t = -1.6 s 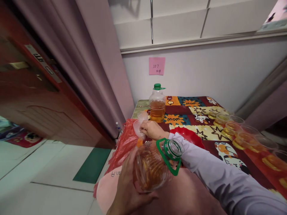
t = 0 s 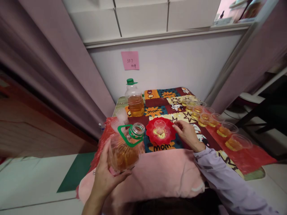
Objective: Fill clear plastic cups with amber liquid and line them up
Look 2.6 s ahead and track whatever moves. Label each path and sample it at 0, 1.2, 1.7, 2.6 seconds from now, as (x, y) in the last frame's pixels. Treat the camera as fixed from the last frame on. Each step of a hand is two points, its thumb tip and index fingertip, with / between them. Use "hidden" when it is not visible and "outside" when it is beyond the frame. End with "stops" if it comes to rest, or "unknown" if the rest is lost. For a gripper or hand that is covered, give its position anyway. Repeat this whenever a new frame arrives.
open oil bottle with green handle and pink label: hidden (123, 153) (129, 139) (133, 132)
red scalloped plate: (161, 131) (159, 126) (158, 120) (159, 124)
right hand: (173, 125)/(174, 125) (170, 130)/(171, 129) (170, 125)/(172, 123) (171, 124)/(175, 125)

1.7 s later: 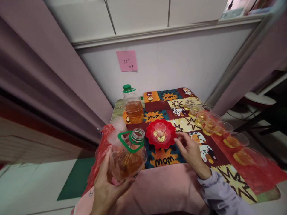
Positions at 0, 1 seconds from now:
open oil bottle with green handle and pink label: (128, 158) (133, 148)
left hand: (131, 172)/(109, 149) (134, 164)/(115, 143)

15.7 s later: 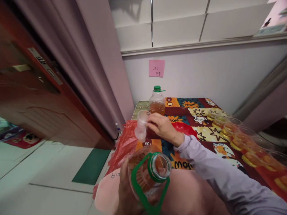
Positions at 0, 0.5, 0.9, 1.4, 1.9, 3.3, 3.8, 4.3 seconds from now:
open oil bottle with green handle and pink label: hidden (143, 162) (146, 158) (151, 144) (163, 145) (154, 146) (145, 149) (153, 147)
clear plastic cup: (143, 119) (181, 131) stops
right hand: (146, 124)/(145, 125) (186, 133)/(184, 135) (184, 133)/(181, 128) (169, 162)/(153, 129) (173, 143)/(160, 133) (175, 131)/(167, 125) unknown

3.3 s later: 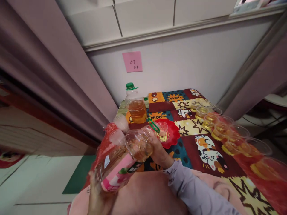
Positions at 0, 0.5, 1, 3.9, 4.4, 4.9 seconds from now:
open oil bottle with green handle and pink label: (124, 158) (124, 157) (128, 156) (129, 152) stops

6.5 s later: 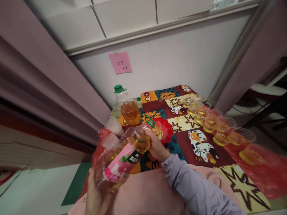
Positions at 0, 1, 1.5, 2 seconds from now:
right hand: (144, 130)/(139, 128) (139, 136)/(136, 132) (143, 131)/(140, 130) (145, 129)/(141, 130)

